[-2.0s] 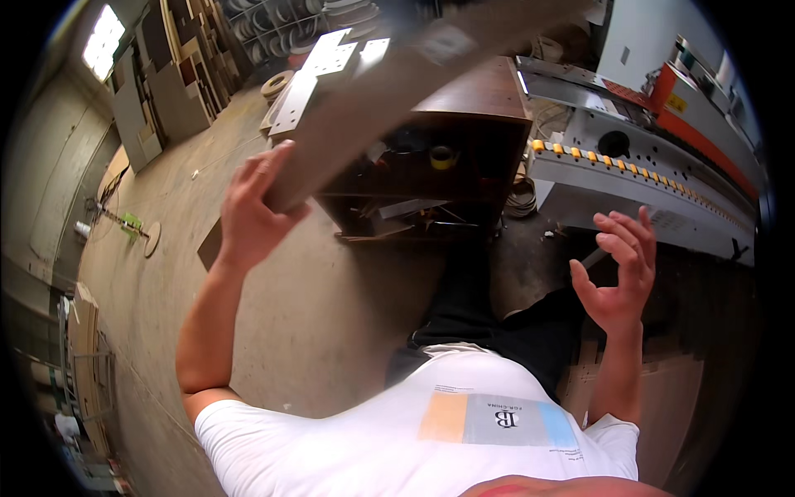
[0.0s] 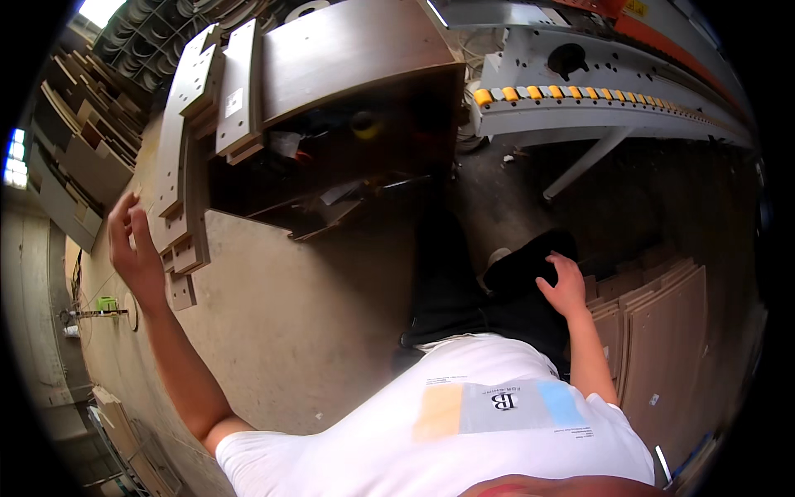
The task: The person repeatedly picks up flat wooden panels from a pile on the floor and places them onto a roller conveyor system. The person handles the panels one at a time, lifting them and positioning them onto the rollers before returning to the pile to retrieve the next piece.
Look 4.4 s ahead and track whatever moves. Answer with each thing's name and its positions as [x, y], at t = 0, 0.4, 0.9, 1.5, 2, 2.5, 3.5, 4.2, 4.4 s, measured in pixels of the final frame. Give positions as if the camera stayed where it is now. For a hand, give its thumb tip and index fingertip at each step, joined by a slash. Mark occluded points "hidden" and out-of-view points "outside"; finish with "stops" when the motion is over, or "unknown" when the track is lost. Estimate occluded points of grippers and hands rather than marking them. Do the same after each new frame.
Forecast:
left hand: [139, 208]/[136, 198] [416, 163]/[408, 149] [416, 134]/[401, 125] [426, 124]/[406, 112] [432, 140]/[411, 125] [421, 147]/[405, 133] [420, 152]/[405, 142] [445, 230]/[442, 207] [443, 238]/[441, 215]
right hand: [542, 281]/[550, 259] [540, 259]/[554, 236] [542, 250]/[552, 233] [541, 248]/[549, 230] [541, 246]/[549, 228] [537, 238]/[545, 220] [547, 245]/[557, 228] [633, 345]/[621, 343] [630, 380]/[618, 374]

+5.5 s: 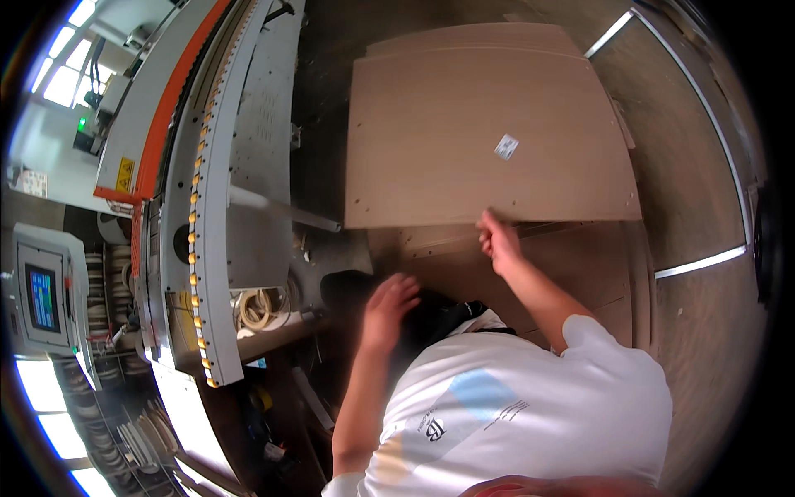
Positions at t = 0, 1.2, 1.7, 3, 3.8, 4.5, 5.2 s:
large labelled wooden panel: [491, 137] [349, 242] [280, 329] [251, 390] [165, 83] stops
large plain wooden panel: [472, 36] [472, 36] [472, 36] [472, 36] [472, 36] [479, 89] [470, 161]
left hand: [394, 286]/[402, 276] [356, 348]/[345, 315] [272, 401]/[267, 379] [291, 406]/[267, 400] [355, 324]/[342, 312] [427, 304]/[427, 296] [425, 251]/[429, 245]
right hand: [486, 213]/[481, 228] [593, 185]/[579, 192] [492, 173]/[474, 177] [411, 272]/[414, 279] [498, 160]/[495, 168] [508, 141]/[506, 152] [569, 178]/[574, 173]

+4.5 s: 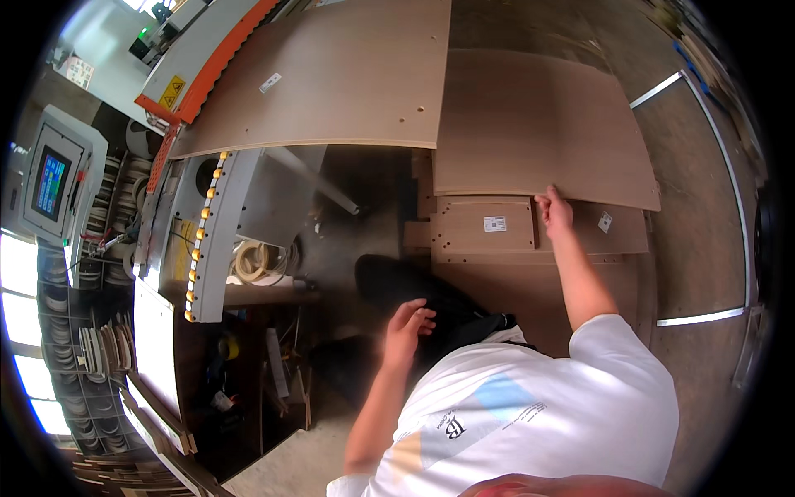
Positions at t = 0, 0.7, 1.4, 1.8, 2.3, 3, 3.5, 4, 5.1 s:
large plain wooden panel: [540, 127] [528, 183] [425, 254] [330, 260] [275, 288] [241, 310] [274, 241] outside outside
left hand: [423, 310]/[425, 303] [439, 260]/[444, 256] [392, 325]/[392, 299] [299, 345]/[298, 319] [284, 371]/[273, 349] [285, 411]/[254, 398] [289, 359]/[259, 350] [307, 304]/[287, 287] [402, 311]/[405, 308]
right hand: [550, 185]/[544, 194] [595, 241]/[601, 238] [612, 237]/[601, 242] [554, 194]/[539, 199] [458, 246]/[441, 245] [382, 331]/[377, 331] [394, 256]/[389, 260] [463, 193]/[457, 200] [518, 203]/[509, 223]

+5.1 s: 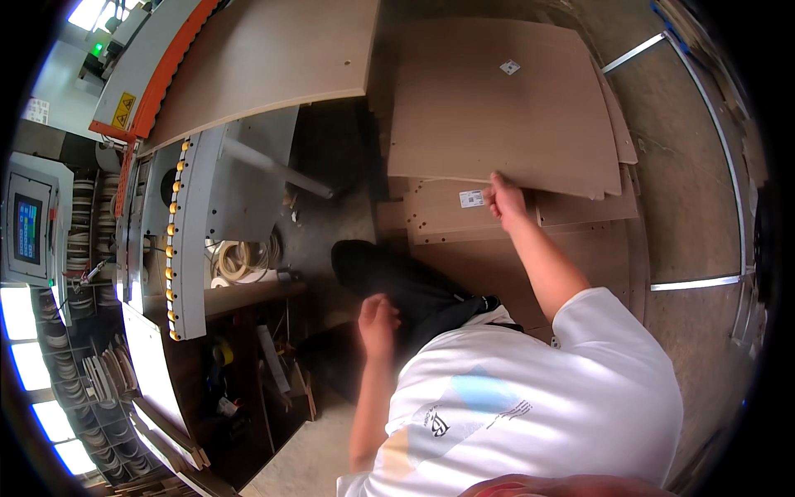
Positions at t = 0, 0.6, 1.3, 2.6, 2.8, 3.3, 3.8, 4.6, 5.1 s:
large wooden panel with notched corner: [503, 106] [496, 118] [474, 180] [225, 300] [211, 315] [174, 338] [180, 309] outside outside
large labelled wooden panel: [621, 128] [621, 128] [621, 128] [621, 128] [621, 128] [621, 128] [621, 128] [621, 128] [503, 96]
left hand: [383, 300]/[386, 297] [407, 290]/[409, 282] [415, 232]/[419, 226] [263, 368]/[248, 348] [292, 382]/[265, 369] [257, 395]/[239, 390] [256, 377]/[237, 373] [311, 282]/[299, 271] [372, 311]/[374, 309]
right hand: [493, 173]/[486, 195] [600, 175]/[610, 186] [587, 251]/[576, 260] [388, 250]/[384, 253] [355, 286]/[362, 290] [285, 334]/[308, 335] [291, 310]/[305, 312] [429, 177]/[426, 189] [540, 147]/[534, 160]

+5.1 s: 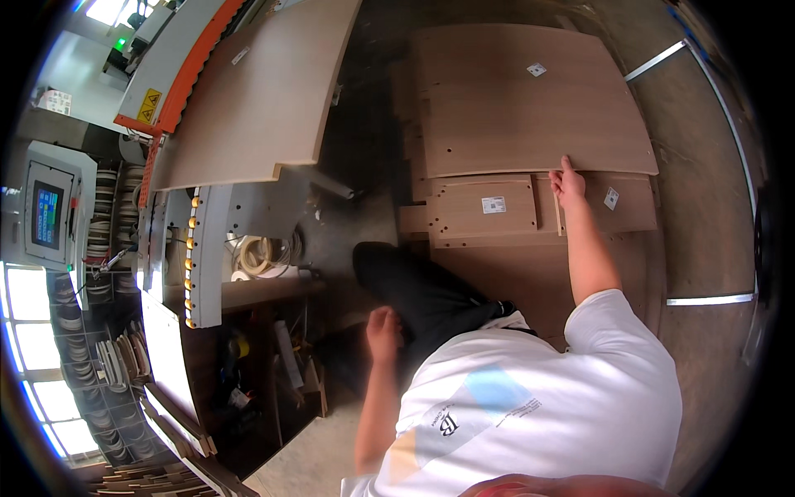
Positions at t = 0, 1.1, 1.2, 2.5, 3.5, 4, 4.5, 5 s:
large labelled wooden panel: [528, 102] [510, 179] [507, 178] [328, 235] [217, 351] [207, 332] [238, 250] [251, 171]
left hand: [391, 311]/[392, 310] [451, 246]/[461, 241] [449, 246]/[458, 242] [313, 347]/[309, 317] [311, 420]/[282, 406] [303, 402]/[277, 390] [301, 335]/[274, 326] [367, 313]/[362, 302]
right hand: [563, 154]/[557, 167] [503, 271]/[493, 283] [507, 272]/[500, 282] [543, 191]/[525, 197] [357, 346]/[362, 350] [354, 325]/[358, 327] [361, 235]/[358, 245] [499, 211]/[508, 199]

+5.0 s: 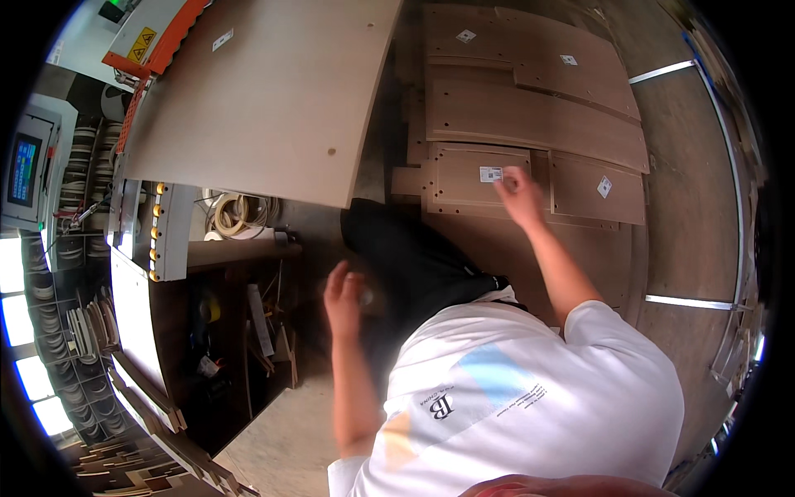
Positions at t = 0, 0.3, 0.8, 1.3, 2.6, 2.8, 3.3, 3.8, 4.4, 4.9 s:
small grooved wooden panel: [484, 176] [484, 177] [458, 194] [365, 208] [141, 168] [142, 161] [154, 117] [189, 61] hidden hidden
left hand: [351, 275]/[346, 263] [383, 293]/[378, 284] [384, 291]/[378, 281] [377, 271]/[369, 240] [158, 181]/[148, 179] [156, 171]/[149, 173] [167, 124]/[160, 130] [183, 76]/[178, 78] [320, 244]/[316, 236] [367, 298]/[367, 290]
right hand: [495, 183]/[504, 172] [520, 197]/[531, 202] [490, 209]/[486, 214] [401, 232]/[397, 226] [353, 249]/[358, 244] [353, 249]/[358, 245] [354, 246]/[359, 243] [350, 246]/[357, 242] [414, 190]/[417, 186] [616, 200]/[640, 207]

